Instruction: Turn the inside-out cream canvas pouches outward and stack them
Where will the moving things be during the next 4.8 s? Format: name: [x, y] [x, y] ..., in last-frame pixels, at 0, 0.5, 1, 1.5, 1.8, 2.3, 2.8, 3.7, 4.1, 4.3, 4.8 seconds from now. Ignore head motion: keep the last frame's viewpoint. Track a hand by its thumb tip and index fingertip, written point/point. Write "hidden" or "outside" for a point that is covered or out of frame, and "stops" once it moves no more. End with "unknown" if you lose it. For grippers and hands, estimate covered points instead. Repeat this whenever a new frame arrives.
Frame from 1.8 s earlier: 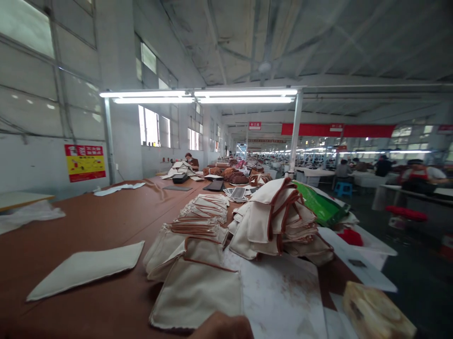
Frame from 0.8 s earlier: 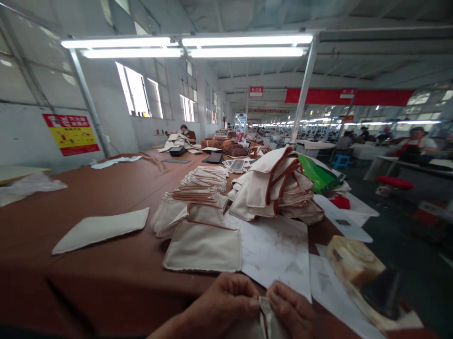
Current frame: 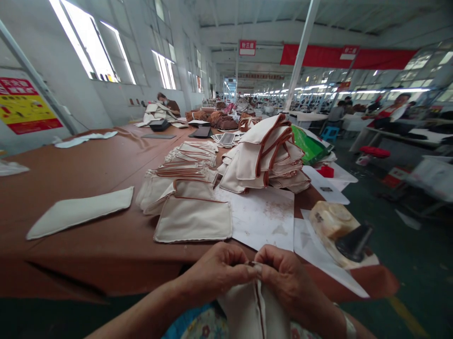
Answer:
cream canvas pouch with brown trim: [255, 311] [256, 316] [251, 331] [259, 337] [260, 334] [259, 326] [229, 311] [235, 322] [236, 324] [243, 324] [247, 324]
left hand: [259, 273]/[247, 282] [250, 287]/[249, 290] [257, 287]/[250, 302] [261, 301]/[251, 313] [260, 297]/[252, 312] [252, 282]/[239, 297] [236, 266]/[222, 276] [239, 303]/[240, 289] [247, 295]/[242, 293] [245, 291]/[246, 292] [240, 280]/[235, 294]
right hand: [253, 266]/[259, 277] [257, 274]/[252, 279] [268, 301]/[256, 308] [271, 289]/[275, 318] [270, 294]/[279, 316] [269, 283]/[277, 298] [262, 284]/[274, 288] [246, 288]/[243, 286] [246, 278]/[249, 293] [248, 274]/[251, 290] [248, 278]/[252, 284]

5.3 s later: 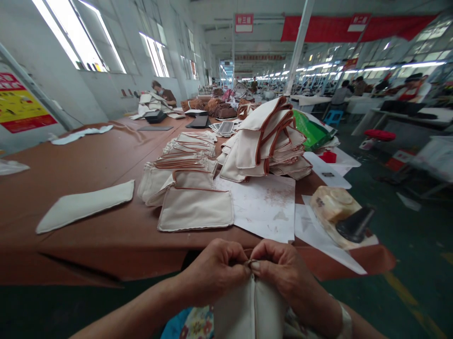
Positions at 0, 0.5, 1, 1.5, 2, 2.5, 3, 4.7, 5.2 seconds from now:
cream canvas pouch with brown trim: [250, 307] [245, 310] [253, 313] [249, 312] [257, 301] [258, 303] [254, 310] [252, 149] [263, 115]
left hand: [255, 272]/[246, 279] [251, 271]/[242, 286] [257, 284]/[250, 296] [263, 285]/[251, 286] [241, 266]/[250, 273] [244, 268]/[243, 278] [237, 278]/[240, 284] [192, 196]/[192, 191] [216, 197]/[213, 192]
right hand: [251, 266]/[251, 269] [261, 286]/[250, 288] [265, 271]/[270, 295] [260, 269]/[263, 286] [258, 259]/[260, 275] [255, 258]/[259, 275] [253, 267]/[259, 280] [271, 124]/[268, 129] [233, 211]/[232, 211]

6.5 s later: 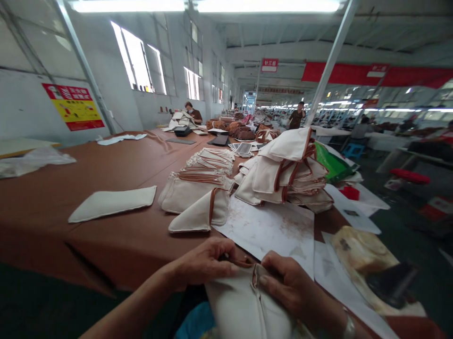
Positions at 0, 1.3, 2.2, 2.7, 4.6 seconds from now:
cream canvas pouch with brown trim: [244, 303] outside outside outside hidden
left hand: [241, 275]/[240, 269] [290, 311]/[283, 320] [287, 327]/[293, 330] [301, 332]/outside unknown
right hand: [261, 280]/[267, 284] [295, 303]/[292, 315] [299, 327]/[291, 330] [328, 331]/outside unknown

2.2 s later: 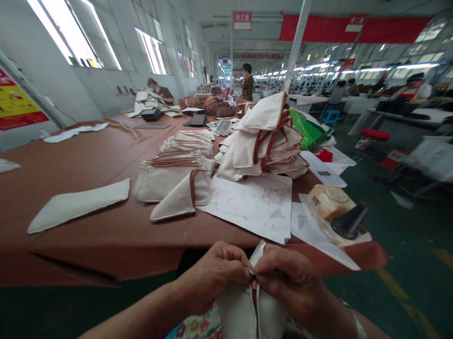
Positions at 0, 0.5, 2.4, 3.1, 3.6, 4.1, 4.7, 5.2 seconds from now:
cream canvas pouch with brown trim: [251, 303] [256, 313] hidden [224, 289] [238, 282] [244, 288] [248, 297] [248, 297]
left hand: [249, 281]/[255, 281] [257, 283]/[250, 290] unknown
right hand: [260, 278]/[254, 282] [281, 276]/[273, 287] unknown

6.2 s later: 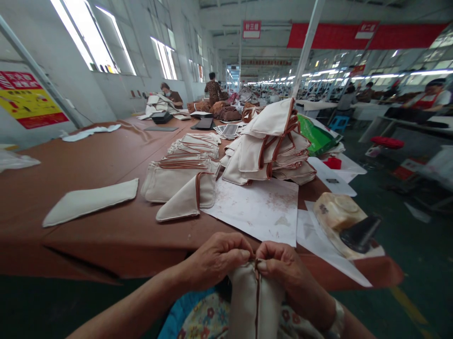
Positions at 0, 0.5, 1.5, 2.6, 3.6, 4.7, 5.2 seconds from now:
cream canvas pouch with brown trim: [255, 303] [254, 309] [257, 311] [254, 312] [256, 325] [264, 326] [262, 321]
left hand: [249, 260]/[253, 267] [245, 266]/[247, 272] [244, 272]/[245, 280] [250, 274]/[249, 280] [258, 299]/[258, 299] [269, 292]/[259, 300] [274, 288]/[263, 293]
right hand: [258, 269]/[261, 271] [253, 270]/[259, 274] [259, 279]/[258, 282] [255, 281]/[262, 286] [270, 302]/[255, 299] [276, 290]/[283, 307] [273, 277]/[284, 294]

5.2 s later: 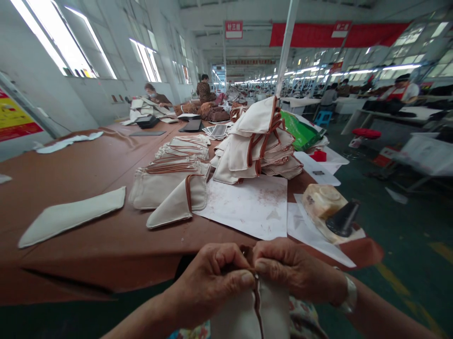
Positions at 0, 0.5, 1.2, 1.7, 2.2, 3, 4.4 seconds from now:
cream canvas pouch with brown trim: [251, 311] [250, 310] [243, 286] [201, 251] [257, 112] stops
folded cream canvas pouch with brown trim: [178, 202] [178, 202] [178, 202] [178, 202] [173, 204] [173, 205] [217, 301]
left hand: [256, 277]/[248, 284] [256, 277]/[246, 286] [242, 264]/[231, 281] unknown
right hand: [256, 267]/[267, 282] [255, 273]/[263, 284] [247, 265]/[253, 278] [202, 251]/[204, 248] [258, 144]/[261, 143] unknown

